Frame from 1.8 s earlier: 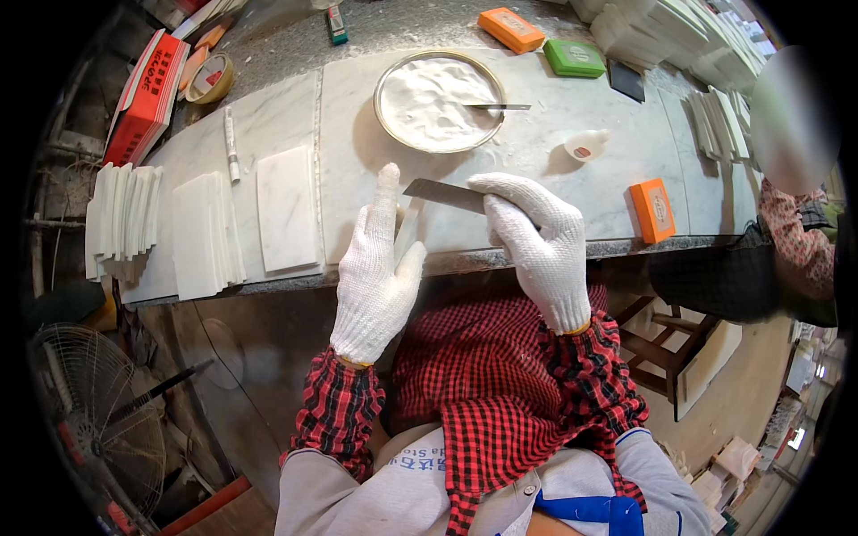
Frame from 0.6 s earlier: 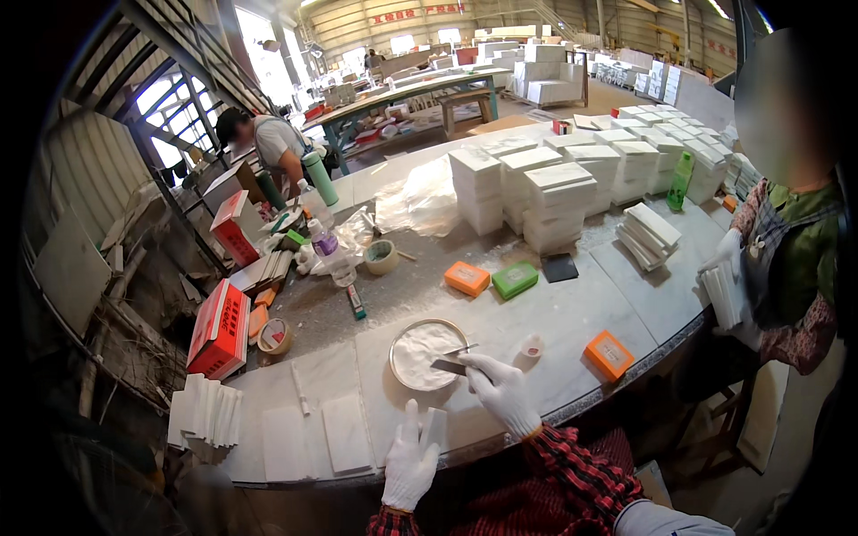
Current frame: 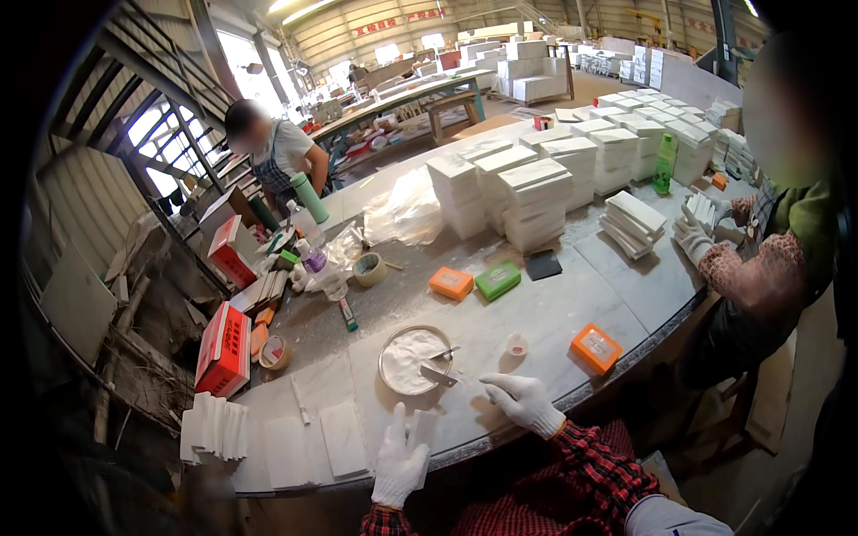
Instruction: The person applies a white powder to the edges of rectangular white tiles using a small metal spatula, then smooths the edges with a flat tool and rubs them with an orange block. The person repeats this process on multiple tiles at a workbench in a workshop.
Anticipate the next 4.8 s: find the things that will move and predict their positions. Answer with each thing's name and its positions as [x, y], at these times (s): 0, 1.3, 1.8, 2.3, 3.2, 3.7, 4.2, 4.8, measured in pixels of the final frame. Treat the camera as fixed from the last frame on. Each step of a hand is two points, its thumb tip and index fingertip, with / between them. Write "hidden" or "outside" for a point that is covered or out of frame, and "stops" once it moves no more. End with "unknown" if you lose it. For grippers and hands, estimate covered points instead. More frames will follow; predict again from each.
small white glue bottle: [516, 347] [516, 347] [516, 347] [491, 405] [466, 415] stops
left hand: [423, 448]/[396, 405] [410, 444]/[392, 403] [424, 450]/[405, 407] [426, 450]/[409, 406] [431, 448]/[418, 403] stops
right hand: [490, 389]/[485, 379] [485, 394]/[480, 385] [526, 359]/[537, 332] [496, 407]/[492, 397] [471, 404]/[473, 408] stops

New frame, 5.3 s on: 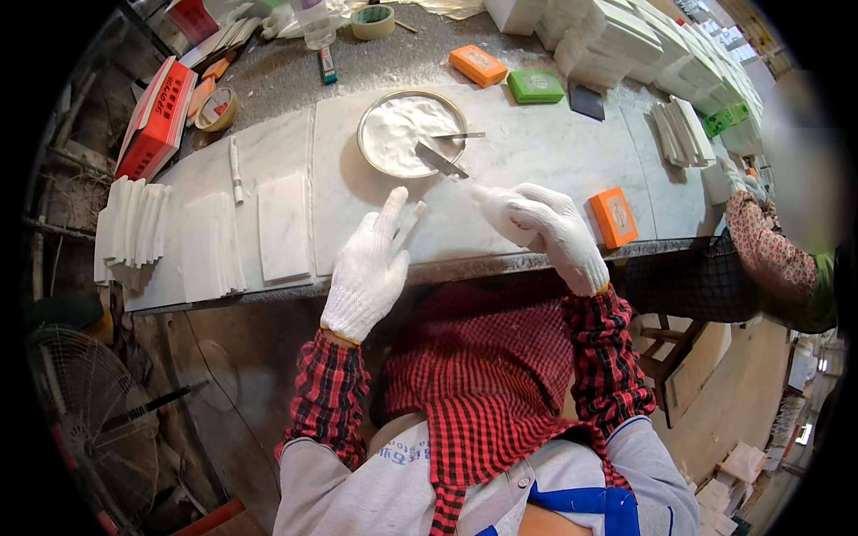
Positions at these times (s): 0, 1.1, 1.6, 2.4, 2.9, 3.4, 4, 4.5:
white rectangular marble tile: [408, 230] [403, 233] [401, 231] [390, 217] [391, 217] [397, 222] [393, 200] [440, 230]
flat metal scraper blade: [441, 161] [441, 161] [441, 157] [448, 188] [447, 196] [456, 177] [479, 144] [547, 218]
small white glue bottle: [507, 214] [543, 157] stops
left hand: [398, 254]/[399, 188] [396, 253]/[397, 189] [389, 250]/[395, 184] [387, 242]/[377, 175] [388, 242]/[379, 175] [389, 240]/[378, 184] [373, 164]/[397, 171] [435, 232]/[426, 217]
right hand: [517, 203]/[500, 209] [528, 194]/[557, 167] [443, 164]/[444, 150] [475, 193]/[462, 184] [472, 201]/[462, 190] [478, 182]/[469, 174] [475, 164]/[471, 144] [537, 231]/[540, 213]

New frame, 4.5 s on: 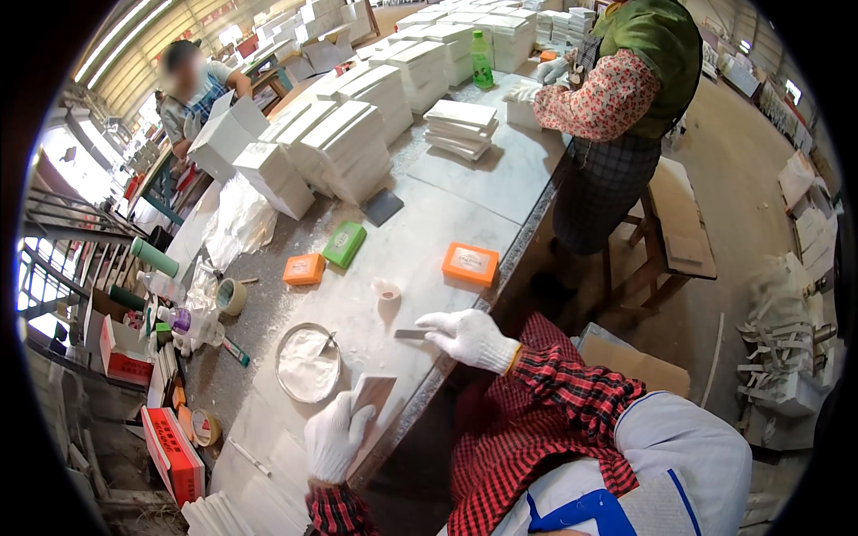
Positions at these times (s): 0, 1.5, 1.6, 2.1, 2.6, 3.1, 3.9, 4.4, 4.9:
white rectangular marble tile: [373, 402] [387, 392] stops
flat metal scraper blade: [416, 334] [396, 384] [398, 384] [390, 381] [411, 367] [430, 355] [431, 348] [394, 361] [417, 353]
left hand: [370, 407]/[359, 403] [387, 394]/[381, 390] [387, 394]/[382, 390] [389, 395]/[379, 391] [390, 397]/[381, 393] [392, 398]/[381, 394] [386, 394]/[378, 386] [378, 397]/[371, 385] [377, 396]/[369, 384]
right hand: [431, 335]/[422, 320] [397, 369]/[400, 360] [399, 368]/[401, 359] [391, 364]/[393, 357] [411, 352]/[418, 345] [428, 340]/[435, 340] [441, 340]/[443, 347] [410, 374]/[398, 367] [435, 367]/[417, 361]

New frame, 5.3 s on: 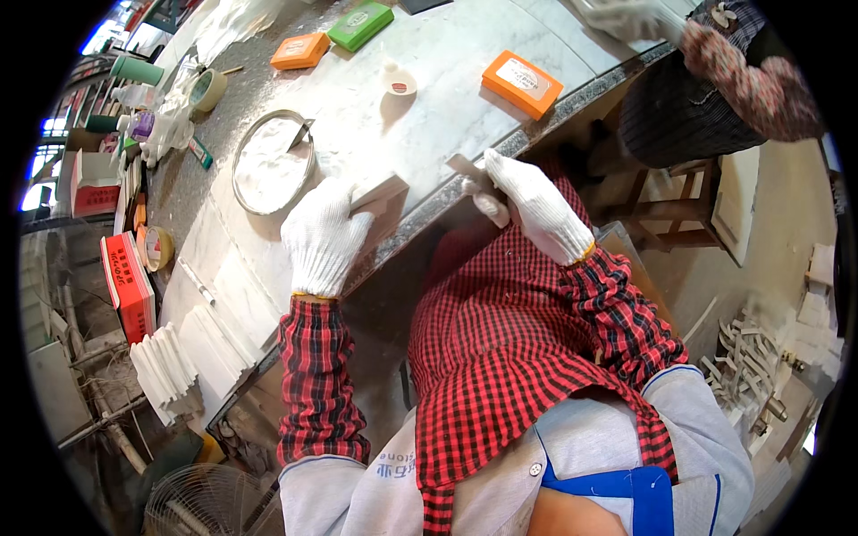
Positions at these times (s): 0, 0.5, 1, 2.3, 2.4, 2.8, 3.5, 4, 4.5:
white rectangular marble tile: [377, 204] [379, 201] [340, 242] [311, 256] [310, 256] [309, 252] [307, 248] [313, 237] [315, 237]
flat metal scraper blade: [471, 170] [472, 146] [369, 155] [307, 190] [304, 192] [299, 196] [309, 179] [323, 188] [331, 195]
left hand: [367, 206]/[350, 195] [373, 202]/[380, 154] [325, 237]/[311, 192] [304, 258]/[286, 217] [304, 258]/[286, 217] [304, 259]/[287, 217] [309, 259]/[285, 215] [317, 259]/[286, 215] [319, 257]/[289, 214]
right hand: [480, 167]/[469, 185] [460, 179]/[464, 159] [394, 151]/[379, 147] [316, 175]/[315, 171] [315, 177]/[313, 171] [313, 182]/[307, 176] [330, 161]/[320, 153] [336, 170]/[335, 167] [342, 176]/[340, 171]

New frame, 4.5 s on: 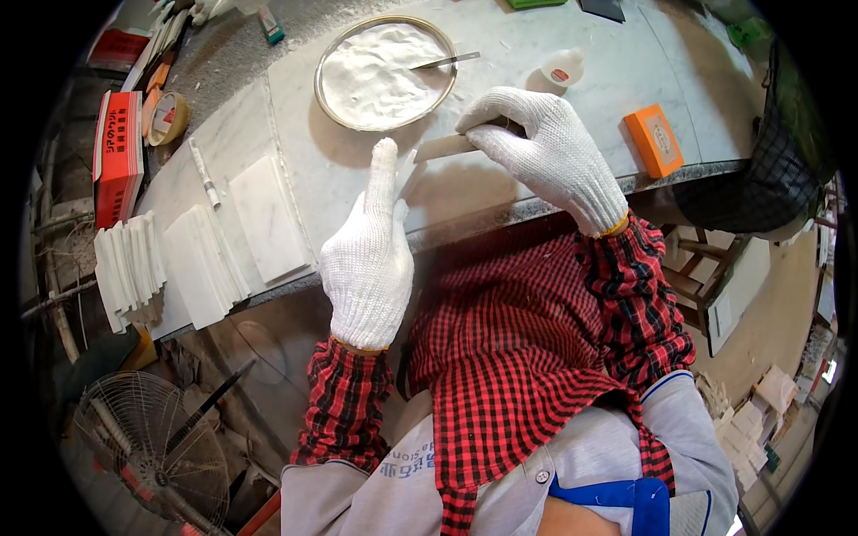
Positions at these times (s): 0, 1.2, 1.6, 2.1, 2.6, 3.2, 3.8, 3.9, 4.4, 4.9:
flat metal scraper blade: [450, 145] [450, 98] stops
small white glue bottle: [563, 68] [563, 68] [532, 181] [497, 192] [495, 193] [493, 194] [563, 120] [561, 84] [553, 76] [552, 76]
left hand: [395, 206]/[385, 141] [397, 202]/[385, 149] [401, 202]/[389, 167] [405, 204]/[393, 166] [407, 203]/[393, 167] [407, 203]/[393, 166] [403, 208]/[393, 171] stops
right hand: [475, 131]/[466, 122] [573, 80]/[589, 64] [530, 182]/[519, 172] [502, 178]/[487, 182] [499, 177]/[486, 184] [497, 175]/[483, 182] [559, 125]/[548, 107] [556, 90]/[555, 77] [542, 88]/[560, 61] [554, 122]/[576, 90]

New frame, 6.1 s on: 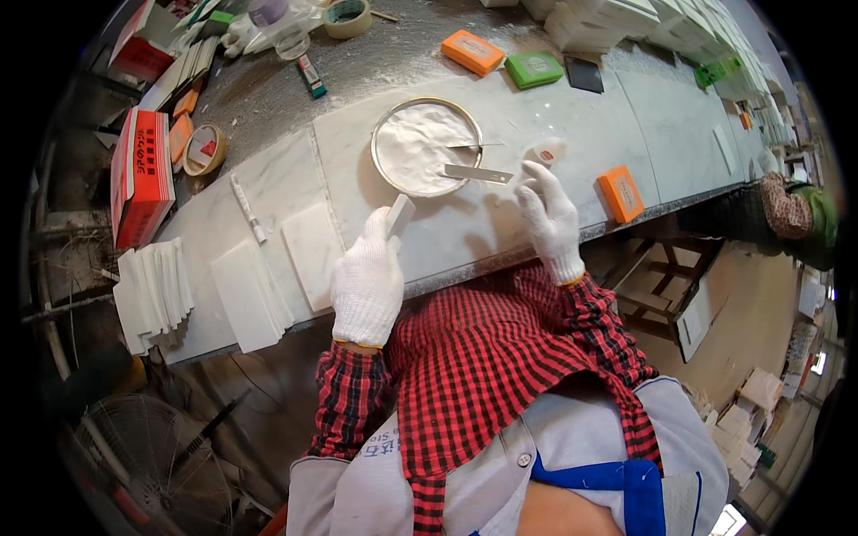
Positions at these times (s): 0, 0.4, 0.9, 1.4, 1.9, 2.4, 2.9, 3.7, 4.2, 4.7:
white rectangular marble tile: [398, 218] [400, 214] [406, 204] [417, 184] [392, 169] [364, 163] [430, 255] [425, 234] [427, 242] [429, 244]
flat metal scraper blade: [477, 173] [470, 177] [481, 157] [480, 139] [483, 129] [483, 142] [469, 168] [500, 181] [480, 207] [457, 217]
left hand: [393, 240]/[385, 212] [398, 235]/[393, 204] [398, 231]/[390, 202] [408, 207]/[397, 176] [385, 197]/[380, 176] [361, 174]/[362, 158] [426, 262]/[434, 241] [414, 238]/[428, 219] [447, 247]/[430, 230] [443, 250]/[435, 223]
right hand: [521, 191]/[527, 168] [487, 176]/[489, 167] [502, 159]/[498, 154] [495, 150]/[491, 136] [492, 151]/[490, 137] [488, 158]/[487, 146] [489, 187]/[482, 170] [511, 193]/[502, 192] [491, 193]/[491, 205] [464, 220]/[458, 214]

